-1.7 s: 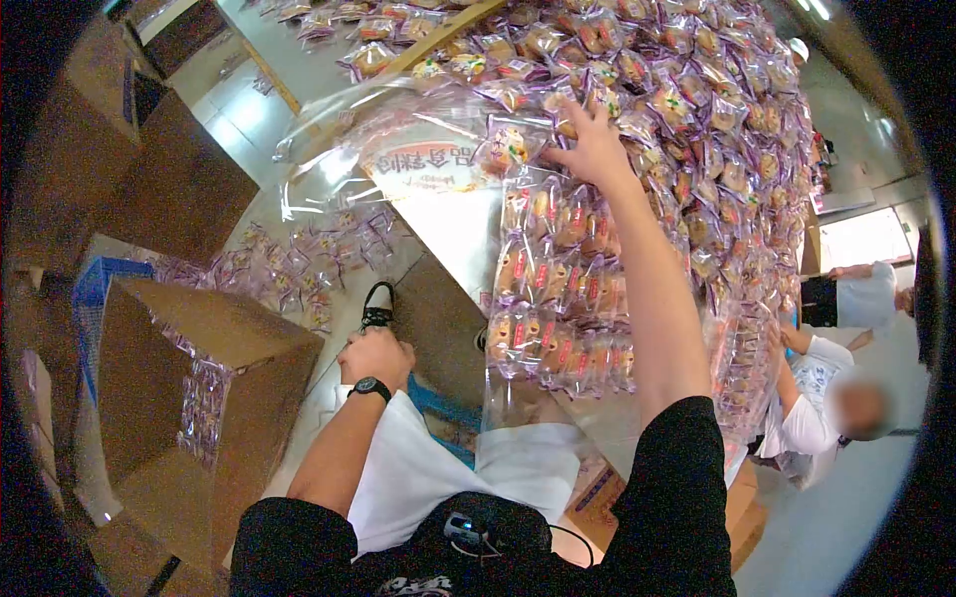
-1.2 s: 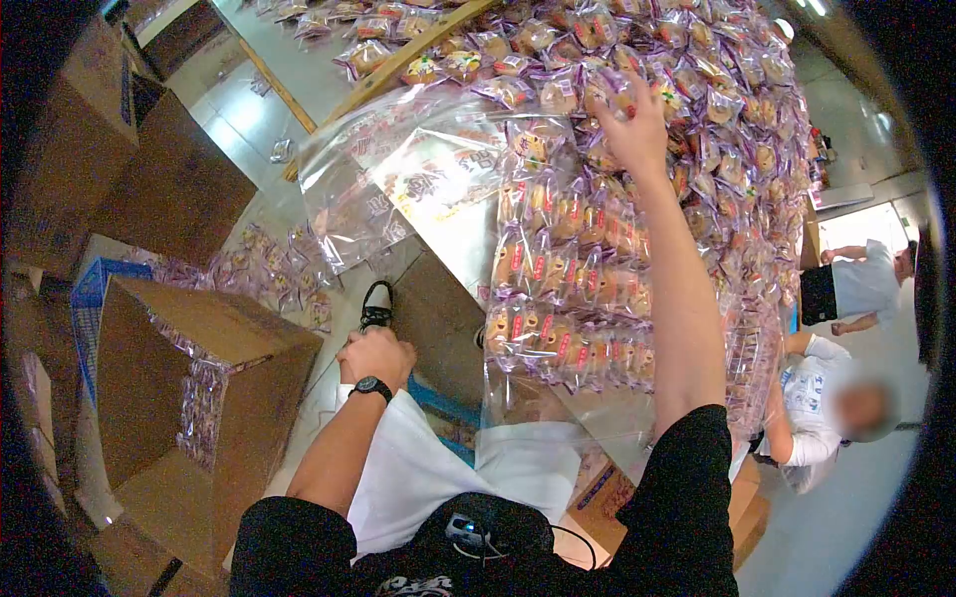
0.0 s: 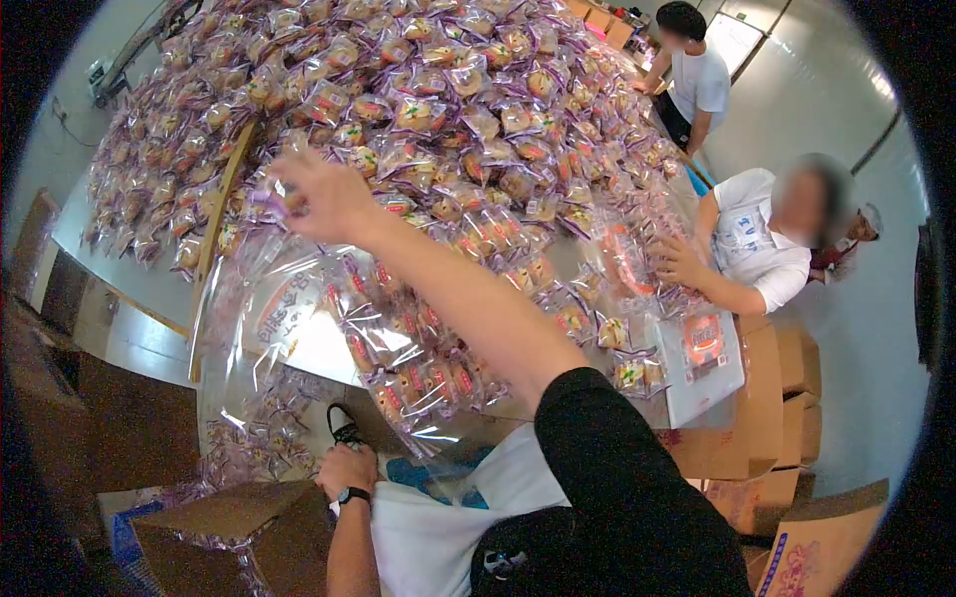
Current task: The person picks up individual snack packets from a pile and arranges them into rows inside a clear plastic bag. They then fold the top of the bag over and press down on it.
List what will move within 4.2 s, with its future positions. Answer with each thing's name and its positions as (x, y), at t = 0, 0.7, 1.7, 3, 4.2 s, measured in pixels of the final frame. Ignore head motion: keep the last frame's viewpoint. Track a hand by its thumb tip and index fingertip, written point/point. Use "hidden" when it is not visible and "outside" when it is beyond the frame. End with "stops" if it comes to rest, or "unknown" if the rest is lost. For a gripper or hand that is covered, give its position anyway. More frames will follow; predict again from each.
purple-edged snack packet: (281, 188) (467, 567) (574, 374) hidden hidden
left hand: (362, 450)/(346, 458) (368, 453)/(351, 463) (513, 458)/(513, 431) (466, 400)/(444, 375) (481, 387)/(475, 376)
right hand: (289, 218)/(278, 175) (479, 571)/(464, 555) (580, 378)/(591, 352) (437, 182)/(443, 132) (550, 414)/(549, 409)

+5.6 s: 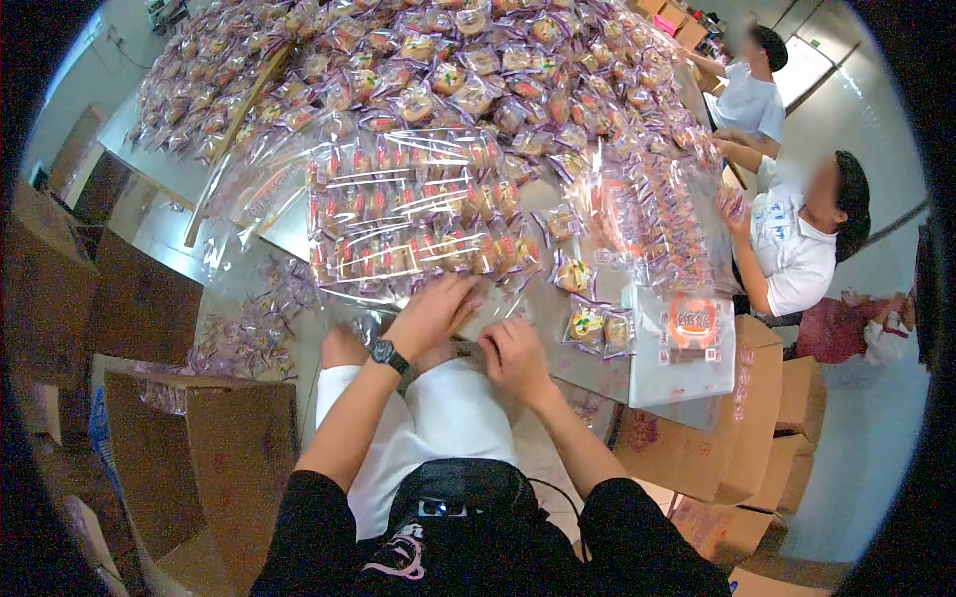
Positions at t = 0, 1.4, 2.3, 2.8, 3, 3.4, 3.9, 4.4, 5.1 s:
clear plastic bag filled with rows of snacks: (415, 213) (415, 211) (401, 212) (395, 211) (397, 213) (393, 208) (400, 203) (408, 210) (426, 201)
left hand: (474, 303)/(475, 285) (502, 266)/(517, 241) (335, 310)/(313, 289) (310, 316)/(310, 302) (309, 313)/(307, 298) (321, 308)/(286, 272) (333, 268)/(336, 245) (340, 284)/(320, 258) (409, 283)/(408, 248)
right hand: (484, 344)/(487, 339) (539, 300)/(543, 302) (399, 295)/(397, 251) (394, 268)/(394, 231) (392, 270)/(384, 235) (364, 285)/(354, 253) (370, 262)/(358, 234) (406, 296)/(397, 261) (440, 268)/(453, 235)

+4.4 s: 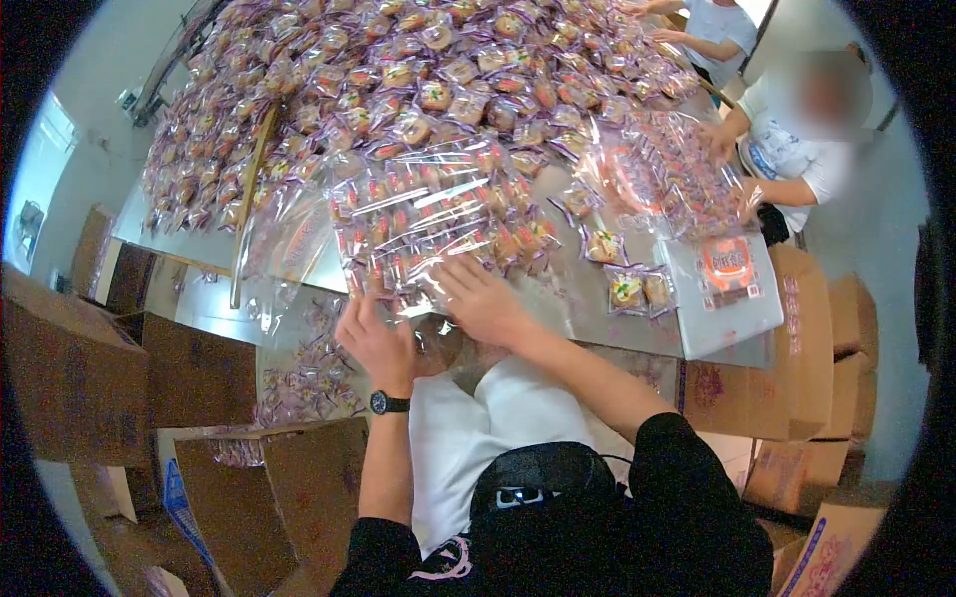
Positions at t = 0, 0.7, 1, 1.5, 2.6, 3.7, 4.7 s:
left hand: (388, 306)/(364, 287) (451, 290)/(442, 259) (444, 286)/(439, 248) (446, 281)/(437, 246) (509, 256)/(517, 228) (503, 342)/(495, 316) (519, 327)/(501, 302)
right hand: (452, 302)/(435, 273) (476, 270)/(480, 237) (495, 274)/(485, 238) (490, 266)/(484, 238) (564, 255)/(561, 245) (580, 326)/(575, 305) (580, 319)/(579, 312)

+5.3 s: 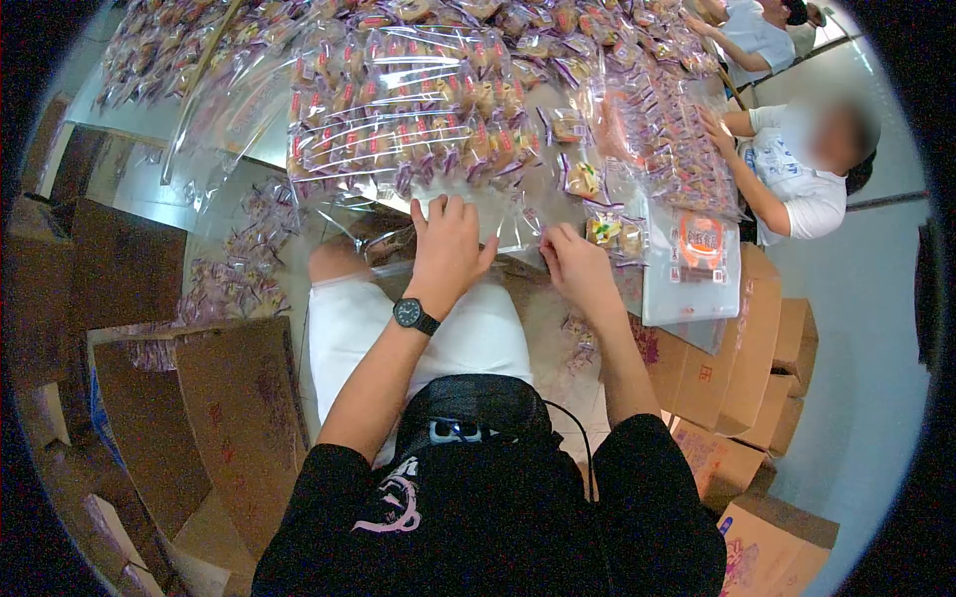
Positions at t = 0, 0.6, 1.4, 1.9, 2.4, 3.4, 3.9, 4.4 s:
clear plastic bag filled with rows of snacks: (408, 115) (408, 115) (404, 116) (395, 123) (395, 123) (412, 134) (409, 114) (406, 121)
left hand: (492, 240)/(464, 216) (504, 237)/(466, 206) (520, 238)/(521, 208) (498, 267)/(505, 237) (305, 298)/(310, 268) (278, 183)/(290, 192) (286, 142)/(285, 122) (275, 141)/(281, 126)
right hand: (546, 248)/(548, 240) (555, 254)/(554, 246) (548, 343)/(548, 336) (631, 460)/(632, 459) (603, 304)/(602, 296) (545, 177)/(546, 183) (517, 133)/(522, 134) (518, 125)/(522, 126)

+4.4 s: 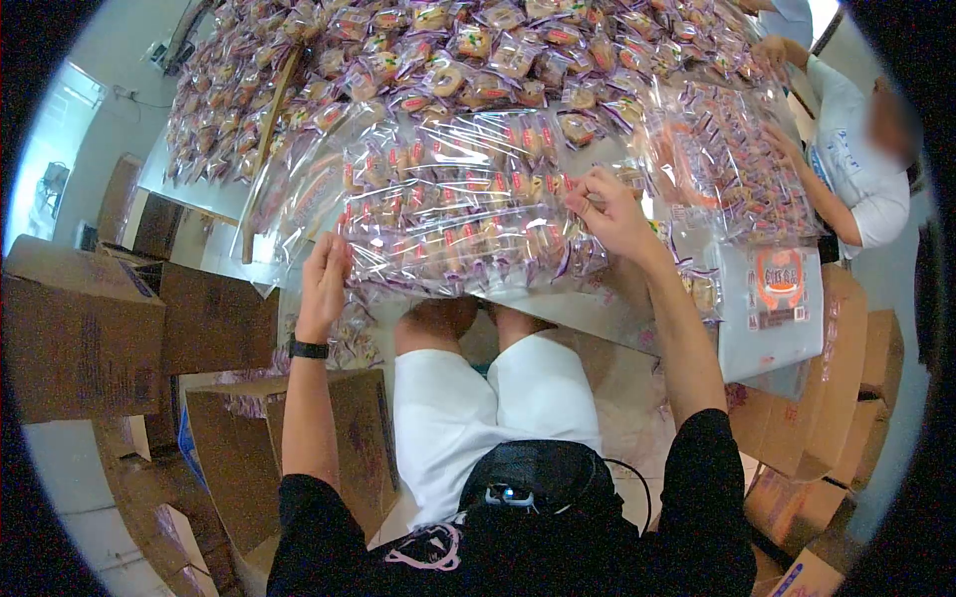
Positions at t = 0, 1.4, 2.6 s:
clear plastic bag filled with rows of snacks: (460, 204) (451, 226) (439, 228)
left hand: (339, 240)/(344, 219) (335, 254)/(342, 263) (345, 255)/(336, 273)
right hand: (569, 197)/(575, 194) (554, 220)/(586, 209) (534, 219)/(552, 208)

